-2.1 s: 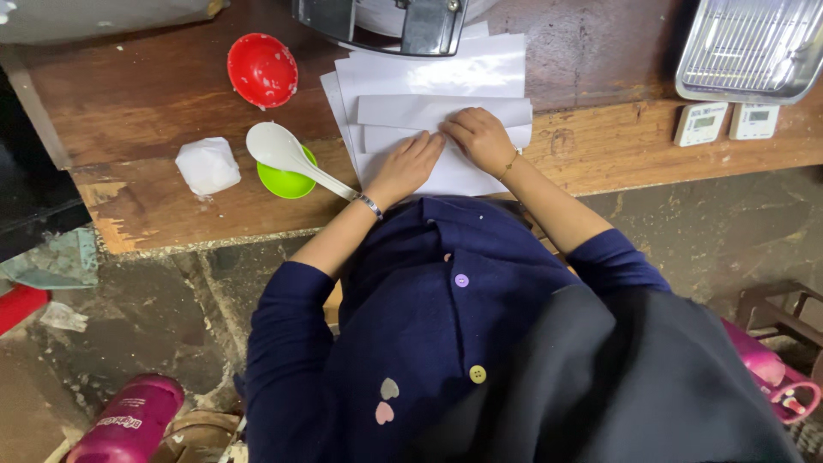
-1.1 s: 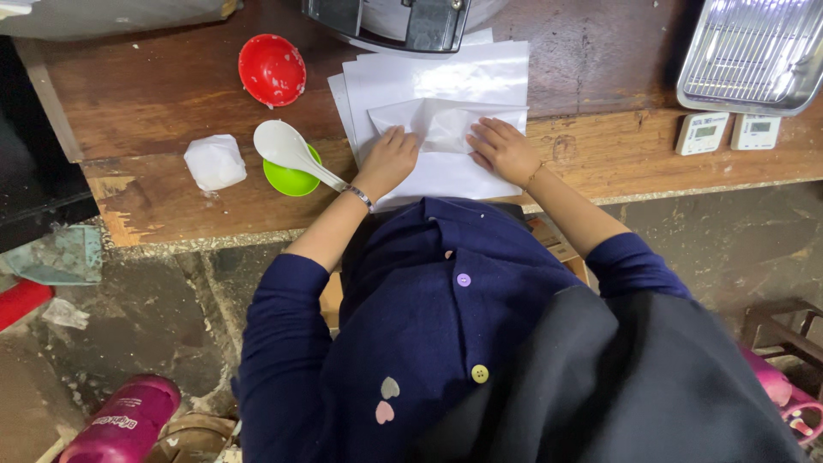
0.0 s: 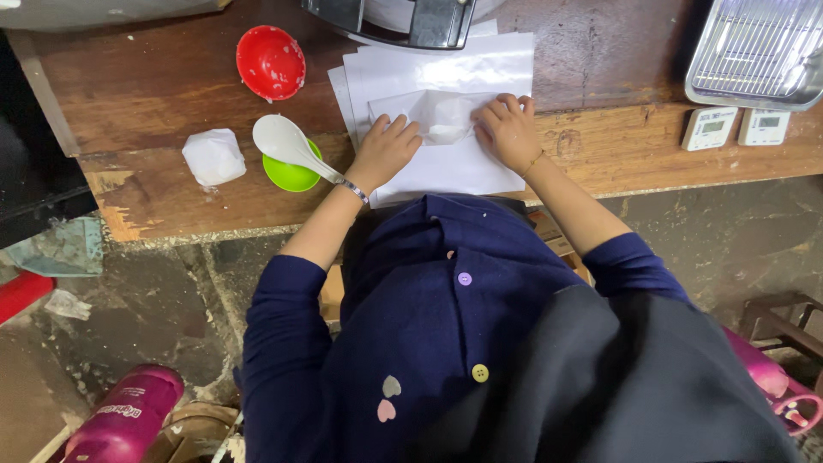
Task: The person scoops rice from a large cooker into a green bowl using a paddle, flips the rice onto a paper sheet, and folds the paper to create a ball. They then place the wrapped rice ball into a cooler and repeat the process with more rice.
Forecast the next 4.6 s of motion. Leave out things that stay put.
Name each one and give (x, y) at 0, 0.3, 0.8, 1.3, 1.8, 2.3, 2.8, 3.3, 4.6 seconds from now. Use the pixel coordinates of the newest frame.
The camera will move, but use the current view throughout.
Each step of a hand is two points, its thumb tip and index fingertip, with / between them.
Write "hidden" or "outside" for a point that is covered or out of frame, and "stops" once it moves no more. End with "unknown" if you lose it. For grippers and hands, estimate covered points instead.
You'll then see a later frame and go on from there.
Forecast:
left hand: (410, 145)/(413, 141) (409, 143)/(415, 132) (412, 135)/(412, 119) (418, 134)/(414, 118) (415, 128)/(412, 116) (411, 112)/(408, 113) (414, 138)/(416, 132) (412, 122)/(410, 111) (409, 163)/(409, 148)
right hand: (478, 129)/(476, 118) (476, 129)/(476, 123) (474, 125)/(478, 113) (474, 128)/(480, 114) (474, 125)/(474, 121) (447, 152)/(436, 125) (449, 156)/(450, 115) (477, 124)/(476, 106) (471, 150)/(470, 135)

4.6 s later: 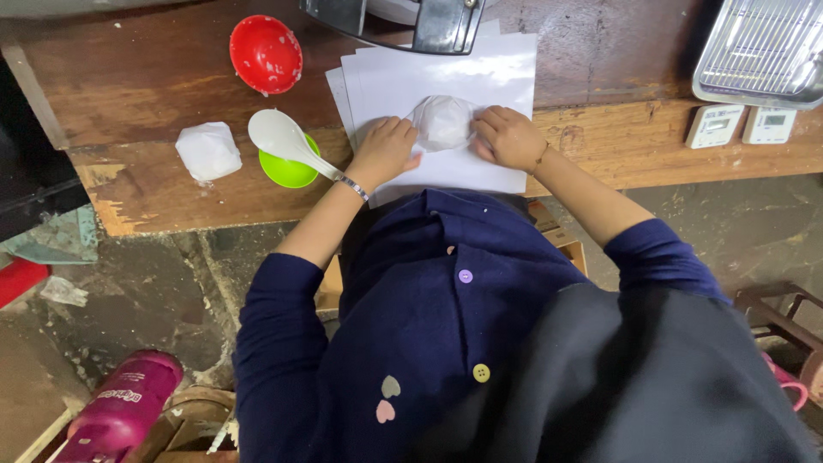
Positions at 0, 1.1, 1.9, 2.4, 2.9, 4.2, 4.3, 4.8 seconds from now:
paper-wrapped rice ball: (444, 122) (446, 116) (459, 121) (417, 116) (264, 42) outside outside outside
left hand: (412, 154)/(412, 139) (421, 114)/(418, 100) (439, 152)/(438, 105) (382, 146)/(384, 127) (221, 74)/outside outside outside (196, 129)/(194, 132)
right hand: (476, 142)/(476, 127) (476, 129)/(476, 122) (461, 127)/(457, 103) (436, 112)/(418, 83) (287, 65)/(263, 3) outside outside outside

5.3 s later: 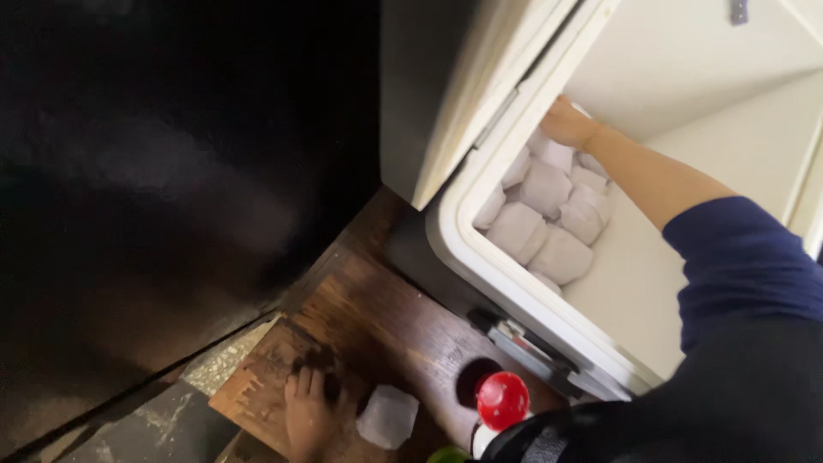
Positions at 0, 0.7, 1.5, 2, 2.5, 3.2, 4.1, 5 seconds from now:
green plastic bowl: (446, 457) (446, 457) (361, 459) outside outside outside outside outside
small white rice paddle: (485, 442) (485, 442) (418, 382) outside (628, 346) (598, 333) (580, 337) outside
left hand: (343, 391)/(324, 375) (300, 314)/(294, 308) (304, 378)/(314, 346) (274, 364)/(329, 356) (381, 462)/(423, 422) (345, 448)/(374, 441) outside/(461, 425) outside/(766, 440)
right hand: (527, 120)/(523, 101) outside (382, 410)/(406, 398) outside (648, 372)/(644, 361) (606, 351)/(610, 356) (599, 351)/(590, 346) outside

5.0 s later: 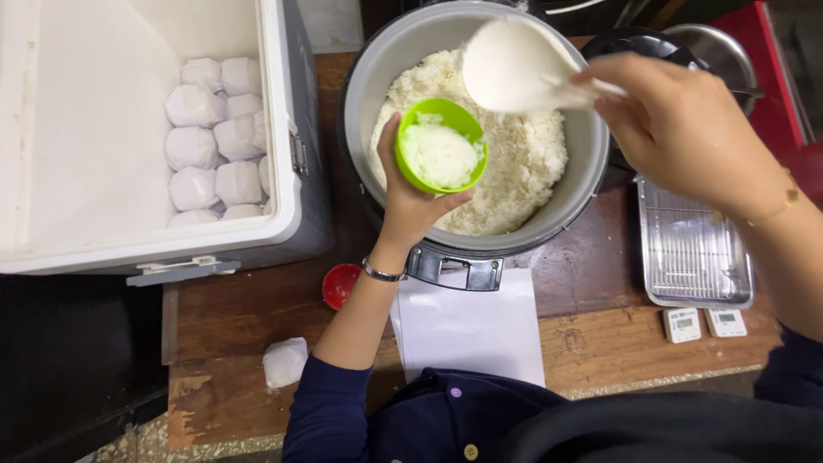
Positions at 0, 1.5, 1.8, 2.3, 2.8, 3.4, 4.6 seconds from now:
green plastic bowl: (441, 147) (318, 341) (339, 341) (351, 271) (427, 121) (422, 156) (375, 281)
small white rice paddle: (521, 71) (433, 152) (424, 173) (425, 181) (437, 111) (441, 157) (399, 273)
left hand: (472, 194)/(403, 113) (316, 386)/(287, 316) (351, 389)/(302, 315) (359, 311)/(310, 250) (466, 156)/(393, 96) (454, 208)/(400, 122) (402, 338)/(343, 262)
right hand: (596, 103)/(579, 78) (458, 149)/(448, 149) (439, 169)/(429, 170) (449, 173)/(445, 172) (523, 144)/(468, 101) (486, 197)/(455, 174) (475, 310)/(419, 276)

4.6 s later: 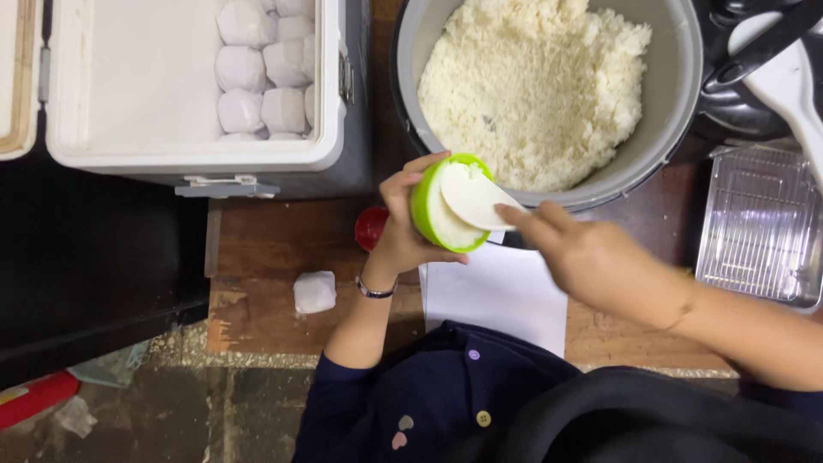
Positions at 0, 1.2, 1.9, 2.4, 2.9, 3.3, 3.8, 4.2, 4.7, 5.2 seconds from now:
green plastic bowl: (453, 202) (430, 257) (424, 236) (386, 254) (372, 276) (394, 238) (380, 241) (374, 235) (390, 197) (338, 245)
small white rice paddle: (477, 198) (437, 274) (457, 224) (525, 82) (497, 95) (516, 107) (480, 112) (466, 118) (479, 93) (458, 105)
left hand: (469, 266)/(424, 175) (367, 247)/(432, 208) (374, 269)/(405, 182) (344, 278)/(388, 229) (335, 298)/(367, 258) (389, 273)/(370, 222) (378, 276)/(372, 226) (347, 258)/(350, 222) (379, 228)/(358, 172) (326, 276)/(327, 234)
right hand: (553, 249)/(500, 204) (529, 299)/(457, 286) (527, 273)/(484, 246) (555, 112)/(538, 73) (521, 100)/(513, 88) (539, 119)/(535, 93) (503, 121)/(495, 97) (493, 128)/(484, 105) (502, 112)/(492, 81) (486, 120)/(474, 93)

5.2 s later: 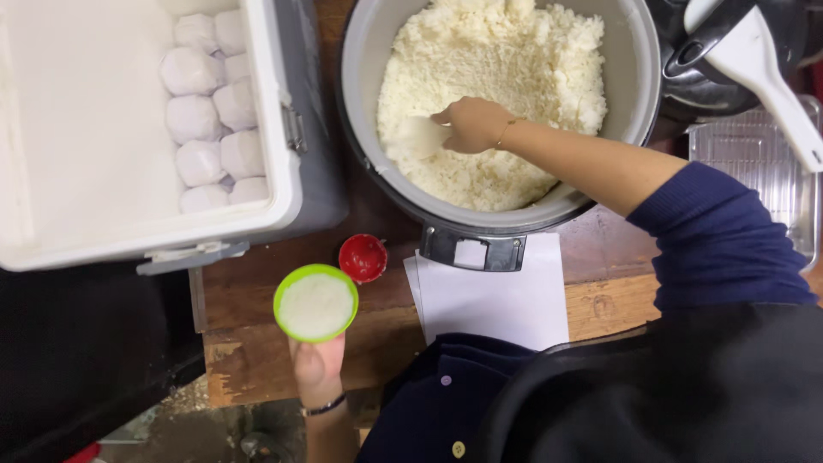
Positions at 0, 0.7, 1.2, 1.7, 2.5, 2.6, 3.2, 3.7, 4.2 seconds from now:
green plastic bowl: (315, 304) (359, 251) (377, 281) (407, 359) (418, 371) (420, 373) (424, 383) (453, 352) (444, 368)
small white rice paddle: (419, 134) (427, 146) (430, 213) (418, 392) (437, 403) (428, 407) (437, 394) (495, 371) (471, 396)
left hand: (306, 341)/(304, 291) (371, 295)/(322, 228) (388, 347)/(332, 235) (397, 421)/(379, 300) (359, 391)/(405, 316) (359, 386)/(406, 316) (388, 400)/(401, 341) (409, 370)/(437, 306) (420, 412)/(416, 324)
right hand: (450, 146)/(434, 119) (467, 160)/(439, 120) (506, 256)/(462, 210) (465, 422)/(420, 397) (476, 439)/(436, 416) (472, 439)/(433, 416) (479, 434)/(448, 399) (528, 418)/(505, 385) (497, 434)/(476, 399)

